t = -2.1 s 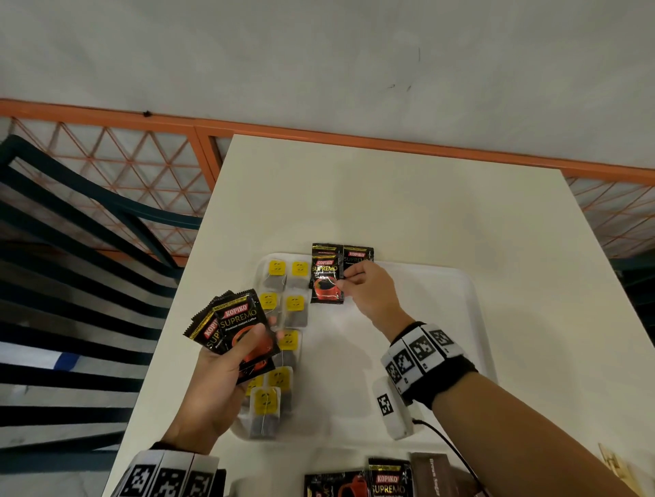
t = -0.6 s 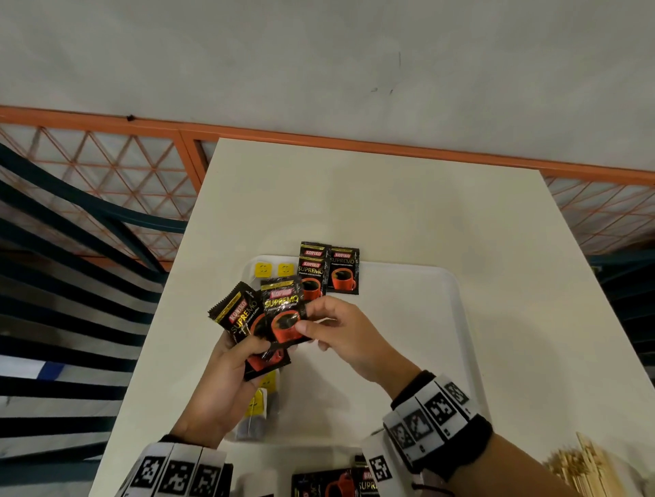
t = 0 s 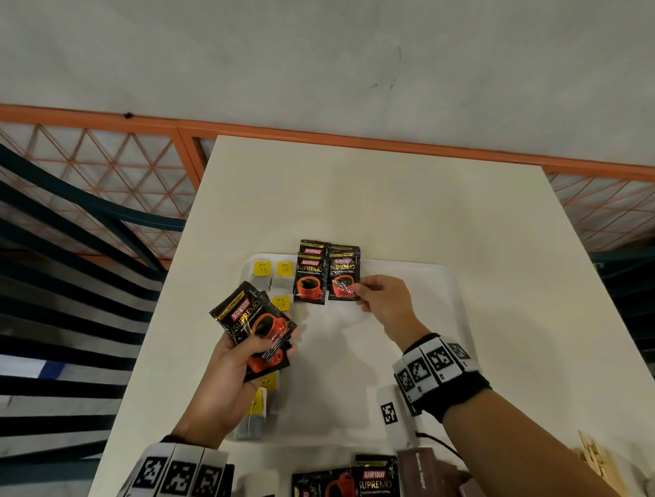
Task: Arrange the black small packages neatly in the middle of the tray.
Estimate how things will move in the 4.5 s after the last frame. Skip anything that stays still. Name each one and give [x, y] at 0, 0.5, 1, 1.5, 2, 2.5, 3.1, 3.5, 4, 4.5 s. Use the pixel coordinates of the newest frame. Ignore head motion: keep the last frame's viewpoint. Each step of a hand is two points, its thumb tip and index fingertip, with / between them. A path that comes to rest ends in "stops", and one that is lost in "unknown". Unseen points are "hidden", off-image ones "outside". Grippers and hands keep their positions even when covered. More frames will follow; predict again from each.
bunch of black coffee sachets: [256, 328] [255, 328] [252, 335] [221, 345] [225, 346] [231, 344] [247, 329] [256, 335] [254, 338] [252, 339]
black coffee sachet: hidden hidden [278, 314] [307, 294] [312, 290] [308, 290] [308, 284] stops
black coffee sachet: hidden hidden hidden hidden hidden hidden [276, 343] [325, 312] [341, 292] [341, 287]
left hand: [273, 339]/[276, 309] [278, 336]/[275, 310] [282, 339]/[279, 314] [234, 337]/[239, 319] [237, 338]/[244, 321] [242, 338]/[249, 319] [269, 338]/[272, 315] [270, 336]/[272, 316] [269, 338]/[273, 323] [266, 339]/[272, 324]
right hand: [355, 284]/[356, 283] [355, 282]/[364, 279] [297, 317]/[294, 309] [315, 304]/[322, 298] [323, 298]/[328, 294] [319, 301]/[328, 295] [285, 328]/[285, 324] [337, 306]/[332, 305] [349, 284]/[357, 283] [363, 267]/[360, 269]

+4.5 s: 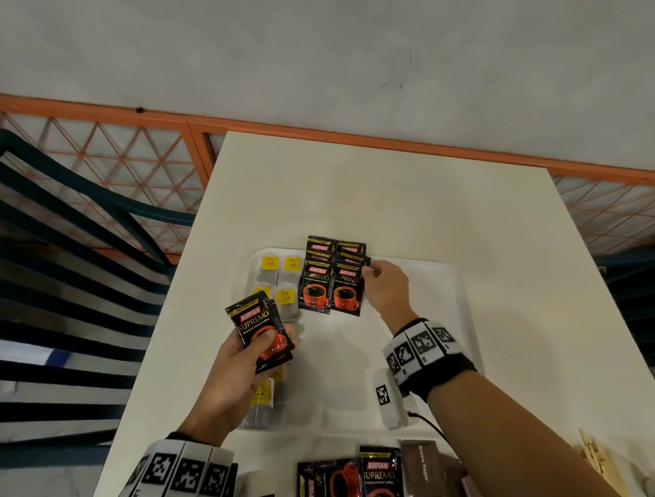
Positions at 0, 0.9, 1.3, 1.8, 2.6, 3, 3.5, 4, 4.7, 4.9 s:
black coffee sachet: hidden [300, 315] [316, 306] stops
black coffee sachet: hidden hidden [260, 334] [293, 325] [349, 302] [347, 293] stops
stack of black coffee sachets: hidden hidden hidden hidden outside outside outside [309, 495] [230, 483] [232, 474]
black coffee sachet: hidden hidden hidden hidden [329, 489] [329, 489] [329, 489] [325, 491] [319, 494] outside
left hand: [275, 331]/[281, 316] [278, 323]/[281, 305] [261, 334]/[268, 319] [282, 330]/[291, 320] [291, 456]/[298, 451] outside/[294, 484] outside outside outside outside
right hand: [370, 263]/[366, 266] [308, 317]/[304, 312] [321, 306]/[329, 302] [314, 316]/[308, 320] [361, 301]/[370, 300] [386, 450]/[390, 451] outside outside outside/[334, 460] outside/[327, 493]

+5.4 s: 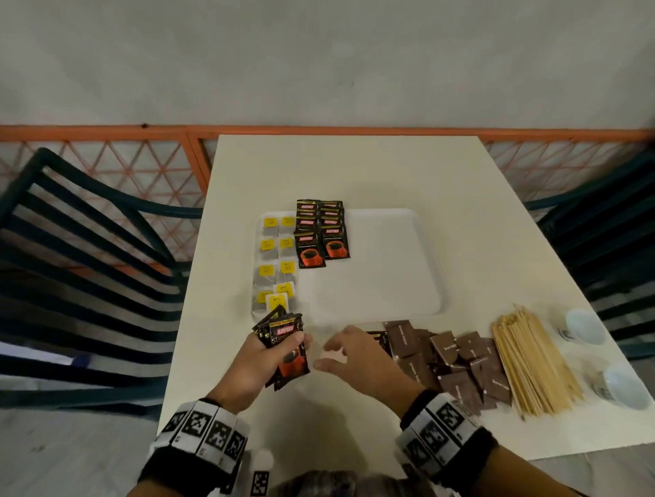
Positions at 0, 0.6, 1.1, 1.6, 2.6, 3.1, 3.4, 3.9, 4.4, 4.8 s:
stack of black coffee sachets: [283, 346] [271, 352] [245, 341] [253, 336] [282, 320] [257, 316] [260, 324] [271, 322] [285, 316] [290, 316]
black coffee sachet: [379, 341] [340, 374] [344, 256] [335, 243] [333, 221] stops
black coffee sachet: hidden hidden hidden hidden [299, 285] [309, 267] [308, 262] [309, 265] [307, 258] [307, 258]
black coffee sachet: hidden hidden hidden hidden hidden hidden hidden hidden [308, 280] [338, 262]
left hand: [300, 334]/[305, 329] [286, 332]/[288, 327] [254, 307]/[266, 304] [257, 300]/[274, 294] [295, 290]/[303, 277] [264, 280]/[280, 274] [267, 288]/[279, 281] [277, 289]/[280, 280] [303, 286]/[306, 274] [298, 289]/[295, 276]
right hand: [316, 355]/[325, 343] [341, 375]/[353, 358] [354, 259]/[354, 264] [346, 243]/[348, 249] [312, 291]/[313, 289] [320, 274]/[318, 271] [321, 269]/[323, 264] [320, 262]/[328, 260] [317, 289]/[321, 290] [348, 266]/[350, 263]

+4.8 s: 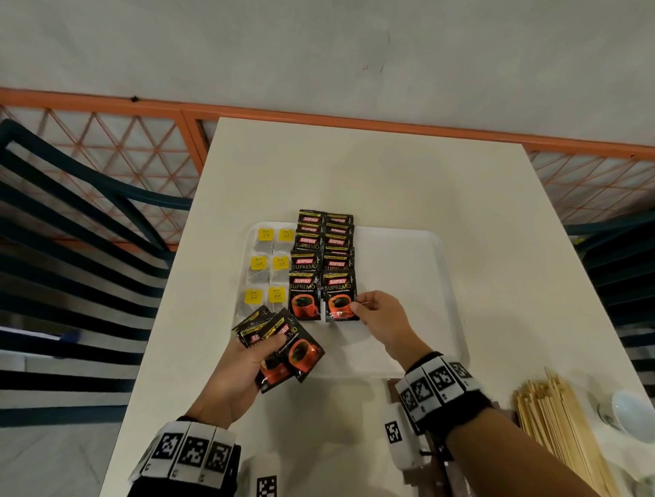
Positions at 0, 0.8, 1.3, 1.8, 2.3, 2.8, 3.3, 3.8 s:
stack of black coffee sachets: [278, 347] [265, 343] [230, 347] [258, 326] hidden hidden hidden hidden
black coffee sachet: hidden hidden hidden [296, 354] [340, 323] stops
black coffee sachet: hidden hidden hidden hidden [283, 342] [311, 344] [315, 343] [319, 348]
left hand: [286, 335]/[285, 315] [280, 321]/[285, 308] [237, 336]/[240, 325] [290, 328]/[290, 311] [285, 341]/[291, 326] [315, 346]/[302, 346] [319, 348]/[297, 312] [381, 447]/[385, 430]
right hand: [351, 303]/[354, 298] [318, 334]/[318, 332] [308, 330]/[317, 328] [301, 340]/[303, 342] [348, 316]/[348, 317] [360, 316]/[365, 321] [424, 342]/[423, 347] [479, 455]/[487, 457]

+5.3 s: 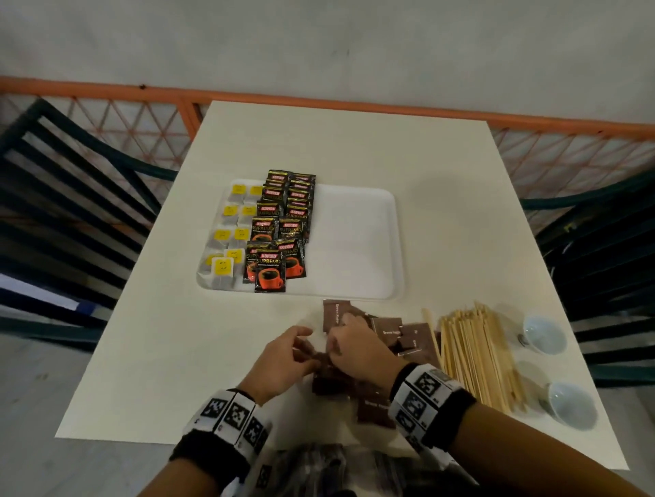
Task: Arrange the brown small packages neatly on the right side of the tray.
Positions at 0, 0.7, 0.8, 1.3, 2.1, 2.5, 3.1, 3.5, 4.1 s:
bunch of brown sugar packets: [332, 369] [316, 347] [315, 327] [256, 326] [259, 303] [256, 307] [284, 315] [296, 308] [305, 284]
left hand: [321, 361]/[315, 329] [316, 355]/[313, 346] [309, 330]/[305, 328] [257, 315]/[263, 308] [249, 254]/[293, 279] [271, 307]/[278, 292] [295, 327]/[310, 306] [317, 308]/[323, 297] [321, 295]/[332, 283]
right hand: [329, 345]/[328, 346] [316, 362]/[318, 339] [301, 345]/[312, 321] [335, 320]/[355, 301] [263, 299]/[265, 282] [315, 319]/[315, 307] [383, 368]/[381, 332] [361, 306]/[366, 296] [326, 259]/[324, 267]

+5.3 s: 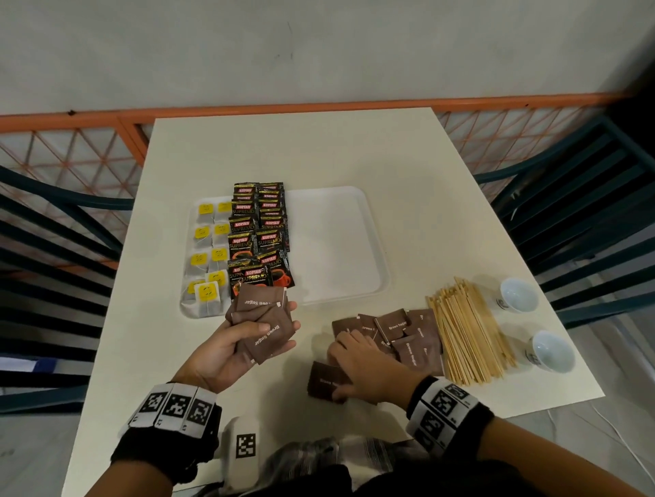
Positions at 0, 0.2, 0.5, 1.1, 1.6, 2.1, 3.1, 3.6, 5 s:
bunch of brown sugar packets: [261, 321] [262, 321] [267, 315] [284, 294] [253, 249] [221, 256] [250, 229] [243, 231] [232, 249]
brown sugar packet: [327, 381] [325, 347] [340, 291] [335, 256] [293, 194] [299, 180] [288, 165] stops
brown sugar packet: hidden hidden hidden hidden hidden hidden [273, 231] [271, 219] [302, 202]
left hand: [277, 332]/[290, 298] [277, 330]/[283, 288] [283, 313]/[284, 284] [310, 281]/[296, 260] [270, 241]/[261, 229] [229, 251]/[228, 234] [268, 217]/[261, 217] [264, 219]/[255, 215] [249, 244]/[240, 230]
right hand: [330, 389]/[330, 356] [326, 353]/[324, 348] [336, 288]/[335, 291] [325, 267]/[324, 268] [308, 218]/[307, 213] [310, 193]/[313, 187] [271, 212]/[273, 220] [278, 223]/[271, 217] [309, 198]/[309, 196]

